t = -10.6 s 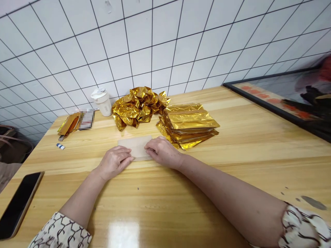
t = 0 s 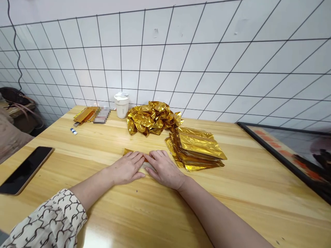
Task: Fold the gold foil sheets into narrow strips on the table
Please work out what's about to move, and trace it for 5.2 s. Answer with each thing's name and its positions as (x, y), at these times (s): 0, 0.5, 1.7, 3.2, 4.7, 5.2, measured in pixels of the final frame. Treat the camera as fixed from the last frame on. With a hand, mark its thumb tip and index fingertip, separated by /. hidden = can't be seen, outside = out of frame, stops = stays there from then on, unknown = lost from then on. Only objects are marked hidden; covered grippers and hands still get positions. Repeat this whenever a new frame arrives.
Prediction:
gold foil sheet with pale paper backing: (143, 159) (142, 159) (142, 163) (141, 156) (145, 152) (144, 152)
left hand: (145, 175)/(146, 160) (138, 163)/(134, 163) (129, 156)/(130, 155) (133, 151)/(134, 144) (139, 158)/(143, 156) (140, 167)/(139, 152)
right hand: (145, 167)/(142, 158) (148, 161)/(148, 160) (154, 160)/(155, 163) (147, 165)/(146, 171) (141, 167)/(136, 157) (138, 168)/(136, 154)

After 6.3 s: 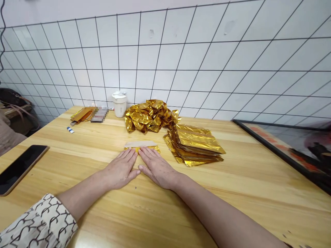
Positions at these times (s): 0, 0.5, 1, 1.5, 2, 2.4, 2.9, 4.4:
left hand: (139, 170)/(137, 154) (142, 170)/(138, 156) (145, 171)/(142, 156) (135, 164)/(135, 159) (132, 160)/(133, 160) (139, 169)/(141, 156) (130, 158)/(133, 157) (129, 153)/(132, 154)
right hand: (137, 165)/(136, 152) (148, 155)/(150, 158) (150, 156)/(150, 158) (147, 156)/(144, 155) (145, 154)/(143, 156) (145, 154)/(145, 155) (148, 154)/(148, 156) (140, 160)/(136, 154)

